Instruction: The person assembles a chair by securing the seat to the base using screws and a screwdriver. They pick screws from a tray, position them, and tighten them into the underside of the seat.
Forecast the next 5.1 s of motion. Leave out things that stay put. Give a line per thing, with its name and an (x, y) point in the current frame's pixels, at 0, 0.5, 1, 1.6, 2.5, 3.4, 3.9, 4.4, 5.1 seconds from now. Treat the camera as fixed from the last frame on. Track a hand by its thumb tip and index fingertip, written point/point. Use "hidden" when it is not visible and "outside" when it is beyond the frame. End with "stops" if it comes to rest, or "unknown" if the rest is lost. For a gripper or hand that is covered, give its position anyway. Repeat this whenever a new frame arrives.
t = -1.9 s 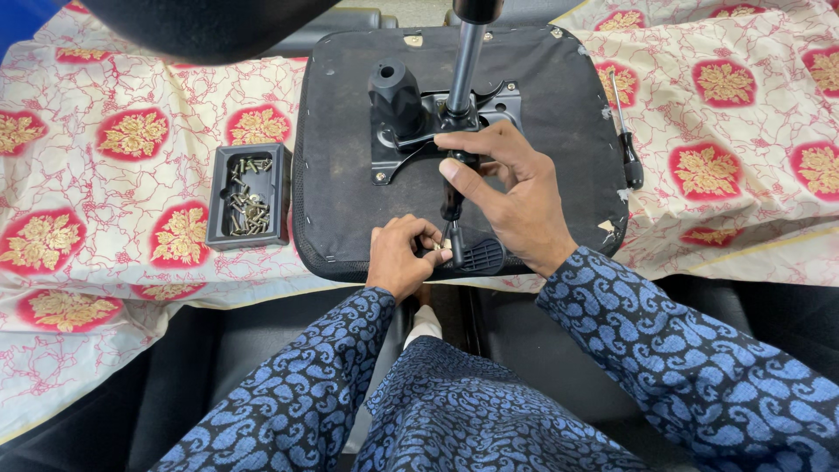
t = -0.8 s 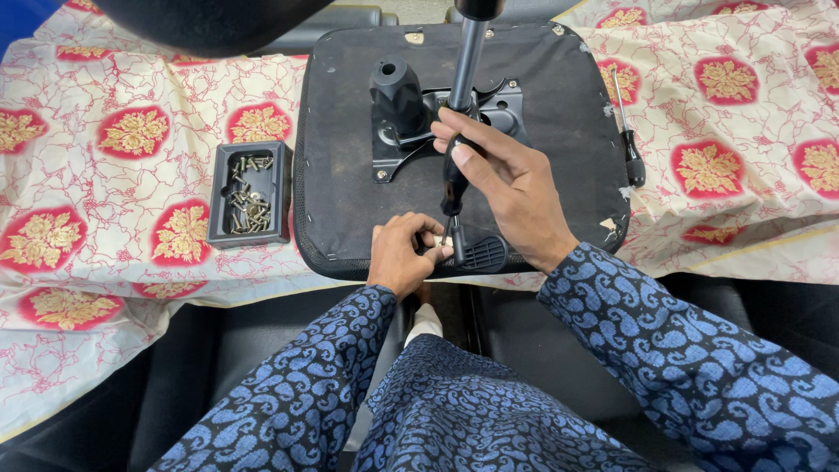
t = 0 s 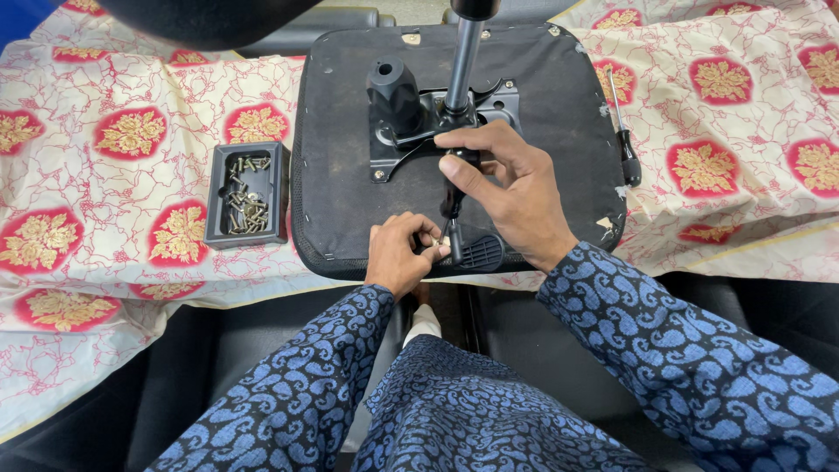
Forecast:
right hand: (449, 165)/(439, 141) (455, 159)/(445, 124) (461, 153)/(446, 116) (469, 154)/(449, 110) (451, 161)/(443, 136) (466, 153)/(449, 122) (448, 166)/(438, 144) stops

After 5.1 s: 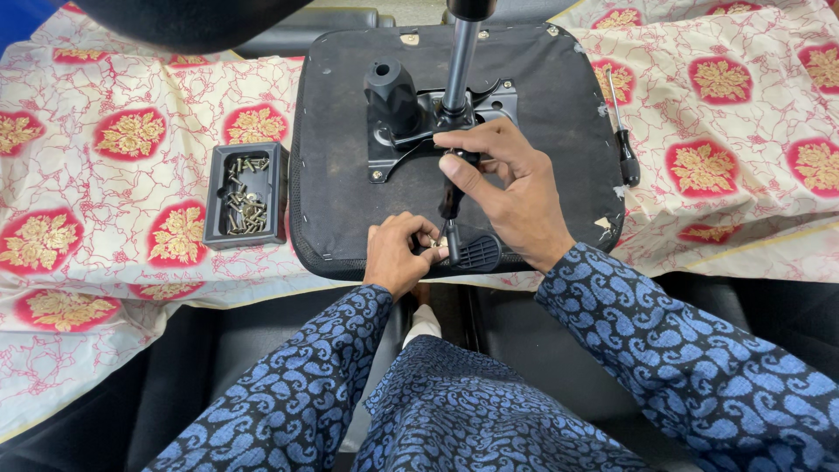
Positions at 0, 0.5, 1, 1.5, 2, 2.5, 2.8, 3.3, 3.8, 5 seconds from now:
right hand: (448, 165)/(437, 138) (457, 160)/(444, 124) (463, 160)/(445, 115) (467, 156)/(441, 128) (464, 153)/(442, 132) (446, 165)/(436, 143) (457, 162)/(444, 123) (466, 162)/(444, 123) (469, 158)/(446, 125) (456, 158)/(442, 123)

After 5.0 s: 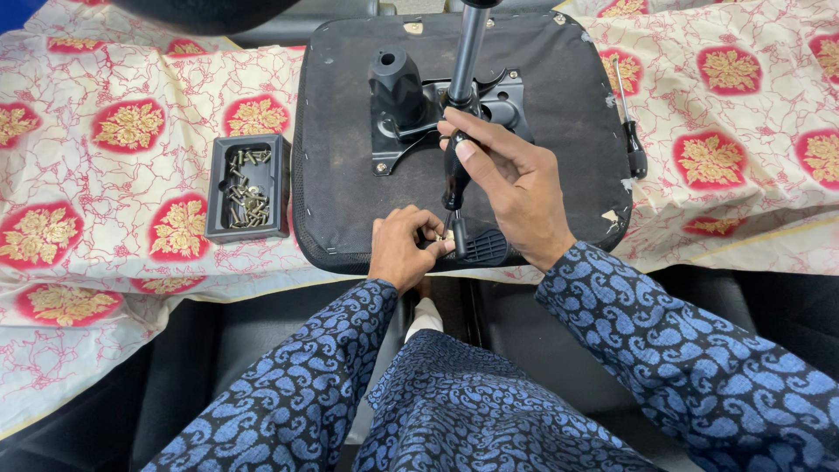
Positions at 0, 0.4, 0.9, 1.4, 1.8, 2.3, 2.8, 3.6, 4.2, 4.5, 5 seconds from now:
large black-handled screwdriver: (454, 191) (451, 192) (452, 192) (461, 193) (459, 197) (455, 196) (542, 138) (559, 131) stops
left hand: (452, 248)/(441, 239) (452, 248)/(441, 238) (453, 248)/(441, 236) (451, 249)/(441, 236) (451, 249)/(440, 239) (452, 248)/(441, 239) (451, 248)/(441, 238) (450, 240)/(440, 239) (256, 190)/(250, 179) (256, 212)/(260, 195) (254, 204)/(253, 198)
right hand: (465, 151)/(451, 115) (467, 155)/(451, 114) (464, 160)/(452, 119) (467, 162)/(465, 124) (463, 173)/(462, 135) (455, 174)/(452, 138) (618, 99)/(621, 96) (564, 164)/(588, 156) (558, 174)/(575, 183) stops

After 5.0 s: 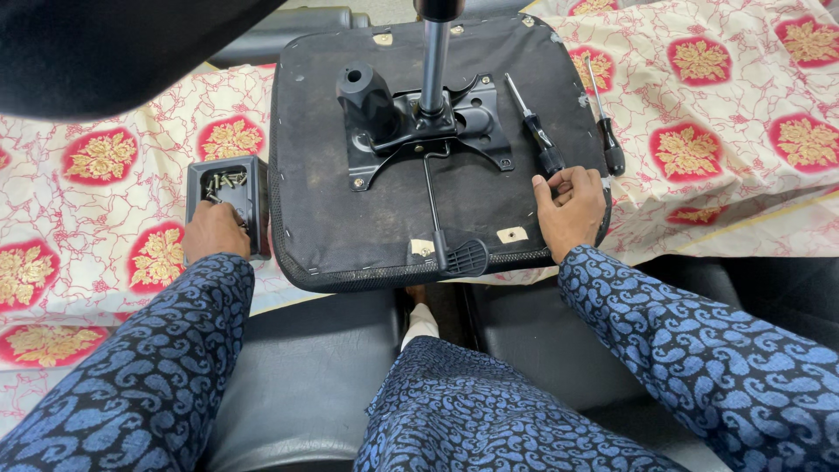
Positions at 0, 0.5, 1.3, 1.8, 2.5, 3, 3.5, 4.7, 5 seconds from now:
large black-handled screwdriver: (536, 130) (536, 130) (536, 130) (536, 130) (536, 130) (536, 130) (536, 130) (544, 125) (610, 134)
small metal screw: hidden hidden (447, 195) (493, 182) (513, 229) (513, 233) (508, 234) (512, 234) (514, 230)
left hand: (237, 227)/(236, 221) (236, 202)/(229, 190) (455, 193)/(456, 159) (425, 200)/(420, 170) (420, 224)/(421, 207) (416, 235)/(416, 219) (422, 237)/(418, 221) (482, 207)/(475, 192) (508, 228)/(505, 204)
right hand: (536, 179)/(552, 188) (536, 179)/(552, 189) (462, 191)/(457, 183) (502, 182)/(502, 167) (519, 228)/(516, 216) (523, 237)/(521, 225) (514, 234)/(516, 226) (551, 145)/(567, 137) (642, 92)/(659, 96)

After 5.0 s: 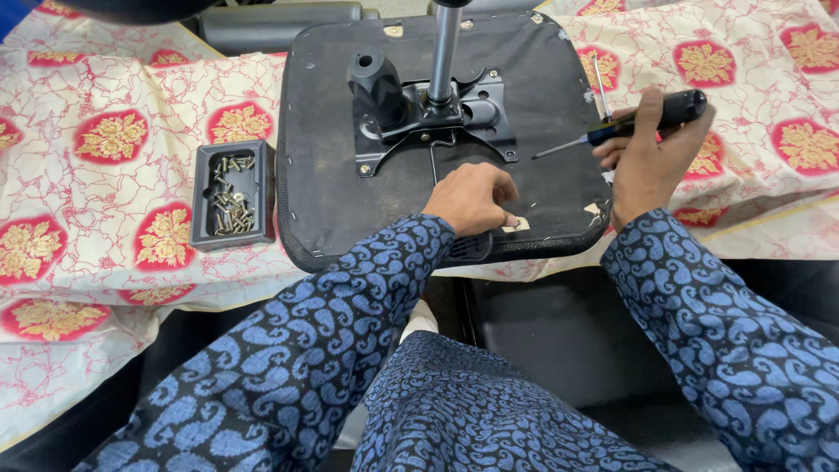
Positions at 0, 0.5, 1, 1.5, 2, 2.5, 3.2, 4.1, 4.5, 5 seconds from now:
large black-handled screwdriver: (616, 130) (598, 164) (591, 173) (557, 175) (560, 174) (562, 174) (567, 176) (562, 171) stops
left hand: (511, 220)/(509, 197) (510, 230)/(521, 214) (512, 233)/(519, 219) stops
right hand: (650, 90)/(665, 96) (602, 140)/(651, 108) (598, 151)/(648, 120) (567, 163)/(594, 108) (580, 167)/(610, 109) (588, 160)/(604, 106) (579, 156)/(599, 109) (573, 148)/(579, 109) (564, 145)/(579, 114) (573, 147)/(581, 105)

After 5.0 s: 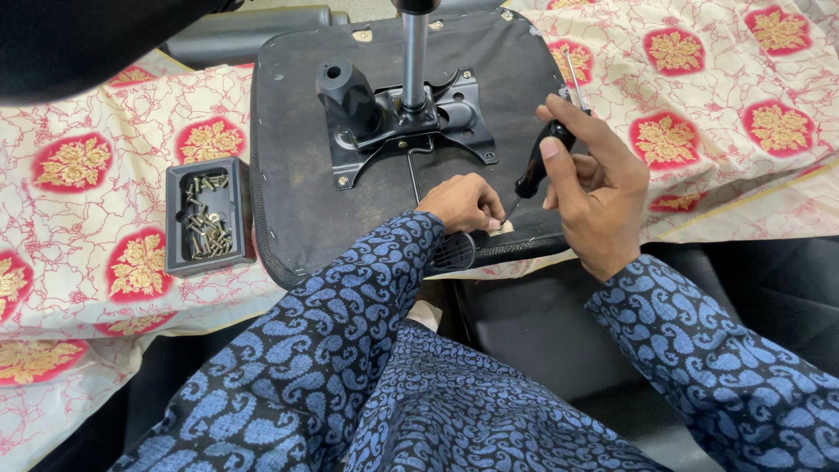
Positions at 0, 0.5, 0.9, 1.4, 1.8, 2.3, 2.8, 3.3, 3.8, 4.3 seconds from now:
left hand: (494, 229)/(499, 220) (494, 232)/(499, 221) (493, 227)/(498, 220) (493, 230)/(497, 220) (493, 228)/(496, 221) (494, 206)/(495, 198) (489, 223)/(484, 211) stops
right hand: (548, 148)/(552, 105) (558, 148)/(549, 102) (538, 152)/(549, 119) (543, 158)/(549, 115) (560, 164)/(570, 97) (556, 157)/(563, 110) (554, 159)/(560, 120) (542, 159)/(551, 126) (550, 154)/(555, 113) (564, 153)/(568, 100)

